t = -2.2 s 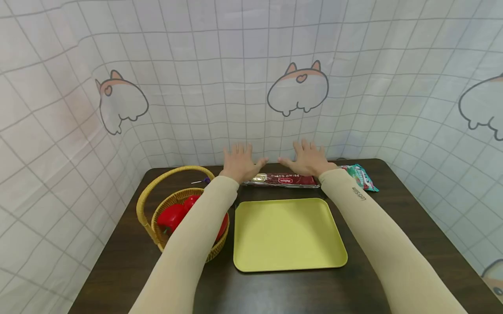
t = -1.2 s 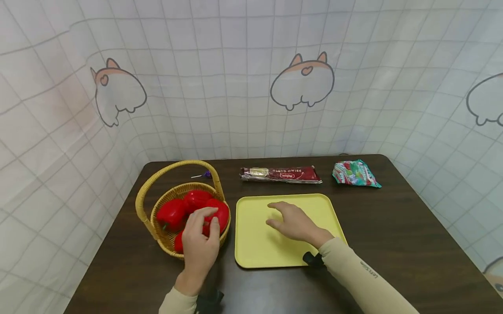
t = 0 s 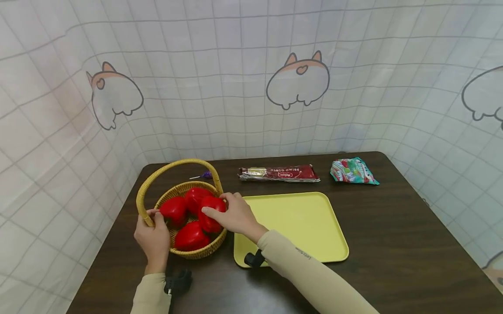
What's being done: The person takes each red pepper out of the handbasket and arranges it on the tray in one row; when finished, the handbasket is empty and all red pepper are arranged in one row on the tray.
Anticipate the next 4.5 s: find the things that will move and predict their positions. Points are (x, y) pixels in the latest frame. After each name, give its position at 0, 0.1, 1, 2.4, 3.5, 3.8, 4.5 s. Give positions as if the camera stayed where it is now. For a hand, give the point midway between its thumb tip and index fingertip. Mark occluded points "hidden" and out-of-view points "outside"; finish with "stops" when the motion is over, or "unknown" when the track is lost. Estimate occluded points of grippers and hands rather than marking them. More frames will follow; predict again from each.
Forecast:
red bell pepper: (211, 214) (210, 214) (212, 210) (249, 206) (244, 210) stops
right hand: (214, 202) (213, 201) (219, 200) (254, 204) stops

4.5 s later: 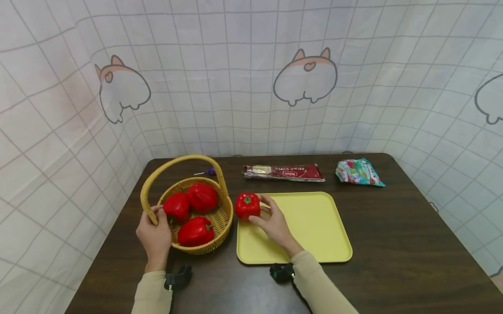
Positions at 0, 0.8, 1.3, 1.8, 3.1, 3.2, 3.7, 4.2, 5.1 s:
red bell pepper: (195, 232) (195, 232) (195, 232) (194, 232) (197, 223) (200, 221) (215, 214) (239, 208) (281, 195)
right hand: (255, 203) (233, 200) (205, 215) (203, 222) (201, 216) (203, 212) (222, 209) (244, 202) (286, 188)

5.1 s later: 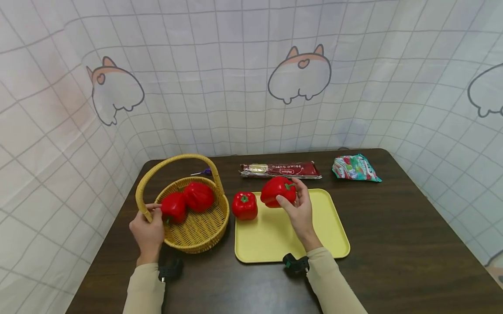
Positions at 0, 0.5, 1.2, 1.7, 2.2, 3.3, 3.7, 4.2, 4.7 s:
red bell pepper: (278, 193) (280, 196) (278, 200) (275, 202) (271, 204) stops
right hand: (283, 186) (283, 189) (277, 193) (274, 196) (272, 198) (274, 195) (275, 189) (230, 201) (203, 199)

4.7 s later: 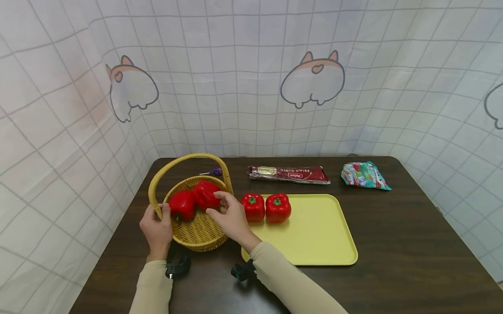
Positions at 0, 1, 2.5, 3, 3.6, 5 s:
red bell pepper: (207, 195) (205, 196) (204, 195) (204, 196) (204, 197) (225, 210)
right hand: (212, 199) (208, 195) (208, 194) (209, 196) (206, 196) (232, 205)

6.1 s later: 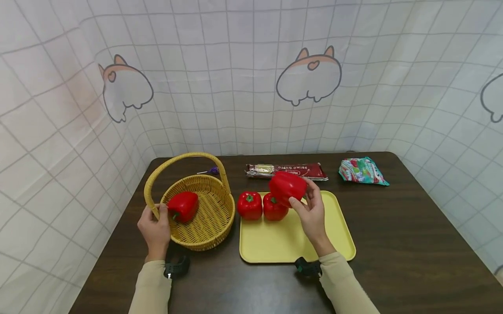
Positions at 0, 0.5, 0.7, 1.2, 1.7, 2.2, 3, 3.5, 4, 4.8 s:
red bell pepper: (288, 188) (309, 190) (311, 190) (313, 190) (313, 194) (311, 199) (306, 204) stops
right hand: (295, 187) (314, 184) (314, 185) (315, 187) (317, 189) (310, 192) (306, 198) (304, 198) (303, 198) (312, 191)

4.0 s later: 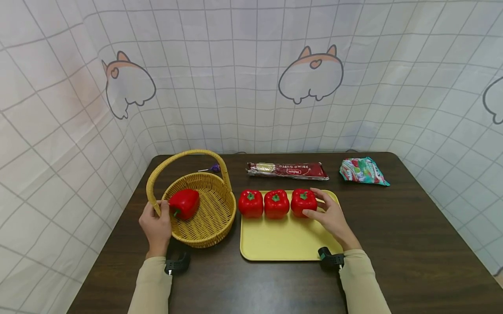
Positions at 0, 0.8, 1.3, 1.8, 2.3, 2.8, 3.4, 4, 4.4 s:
right hand: (304, 197) (313, 190) (322, 184) (276, 187) (225, 205) (202, 211) (192, 202) (190, 198) (186, 201)

